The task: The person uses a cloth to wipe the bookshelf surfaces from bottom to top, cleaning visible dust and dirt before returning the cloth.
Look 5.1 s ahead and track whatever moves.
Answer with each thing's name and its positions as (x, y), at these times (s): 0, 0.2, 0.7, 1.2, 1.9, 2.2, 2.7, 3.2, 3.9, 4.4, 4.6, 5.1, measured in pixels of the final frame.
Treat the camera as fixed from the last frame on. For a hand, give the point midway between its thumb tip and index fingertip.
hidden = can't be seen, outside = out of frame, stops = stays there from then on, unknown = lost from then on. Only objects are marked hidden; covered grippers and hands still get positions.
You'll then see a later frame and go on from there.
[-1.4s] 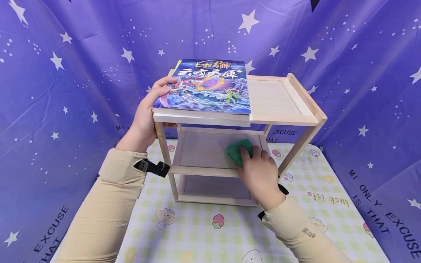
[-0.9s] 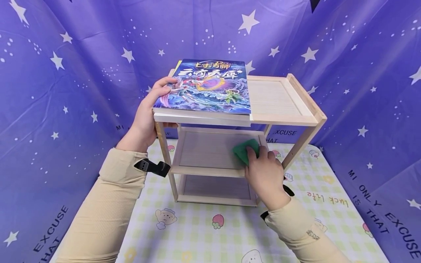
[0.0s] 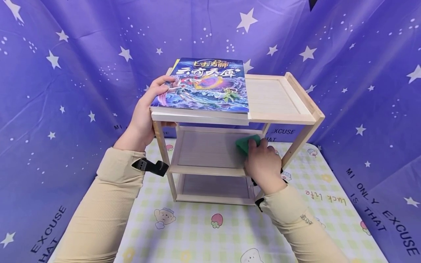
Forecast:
green cloth with black trim: (247, 145) (247, 142) (246, 137) (246, 135) (242, 137) (239, 140) (231, 143) (225, 145) (218, 148) (217, 151) (217, 154) (218, 164)
right hand: (260, 149) (259, 147) (257, 140) (256, 138) (251, 141) (247, 143) (239, 147) (234, 150) (225, 150) (229, 157) (225, 154) (217, 151)

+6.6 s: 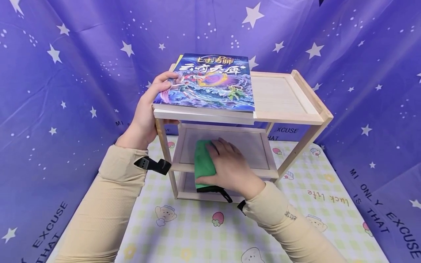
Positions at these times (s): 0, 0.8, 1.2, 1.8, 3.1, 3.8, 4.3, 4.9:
green cloth with black trim: (207, 165) (199, 162) (195, 162) (188, 163) (186, 161) (188, 160) (191, 161) (204, 163)
right hand: (207, 163) (200, 168) (195, 167) (187, 169) (189, 166) (188, 169) (193, 170) (207, 172)

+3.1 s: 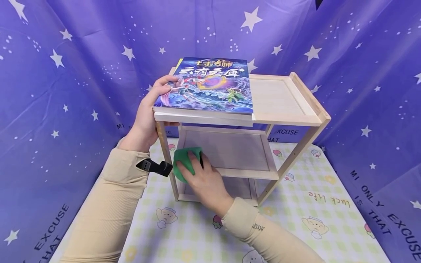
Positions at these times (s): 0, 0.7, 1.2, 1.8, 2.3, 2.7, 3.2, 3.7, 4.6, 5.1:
green cloth with black trim: (187, 163) (188, 162) (191, 162) (205, 164) (216, 166) (226, 167) (237, 168) (248, 169) (255, 170) (254, 169)
right hand: (189, 168) (189, 171) (193, 171) (207, 173) (219, 174) (230, 175) (240, 175) (249, 177) (256, 179) (254, 179)

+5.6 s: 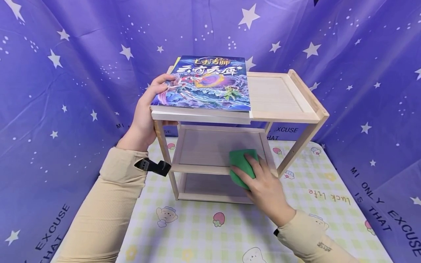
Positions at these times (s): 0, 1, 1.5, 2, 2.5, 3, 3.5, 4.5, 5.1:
green cloth with black trim: (243, 167) (222, 166) (213, 164) (202, 164) (193, 164) (189, 165) (190, 168) (207, 174) (229, 170)
right hand: (243, 176) (222, 175) (212, 176) (201, 176) (192, 175) (190, 178) (191, 182) (209, 188) (228, 185)

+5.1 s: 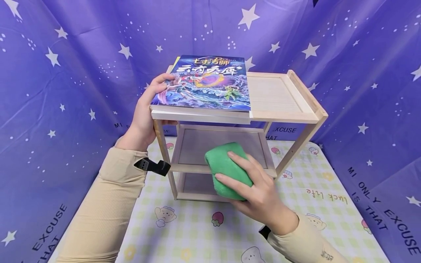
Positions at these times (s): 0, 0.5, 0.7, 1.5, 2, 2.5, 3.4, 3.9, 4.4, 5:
green cloth with black trim: (228, 170) (258, 166) (263, 162) (285, 139) (284, 122) (276, 113) (279, 113) (287, 114) (289, 113) (282, 113)
right hand: (227, 184) (251, 180) (258, 176) (271, 151) (269, 130) (262, 122) (273, 122) (282, 121) (284, 121) (275, 120)

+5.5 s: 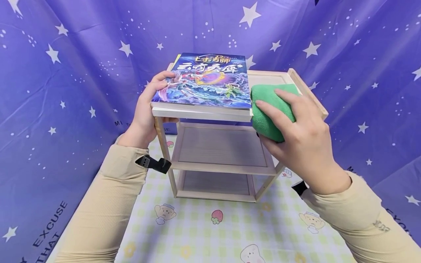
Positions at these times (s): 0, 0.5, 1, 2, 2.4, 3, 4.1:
green cloth with black trim: (274, 111) (275, 118) (277, 115) (278, 110) (279, 105) (275, 106) (274, 101)
right hand: (267, 118) (269, 104) (266, 93) (261, 80) (261, 78) (263, 82) (265, 84)

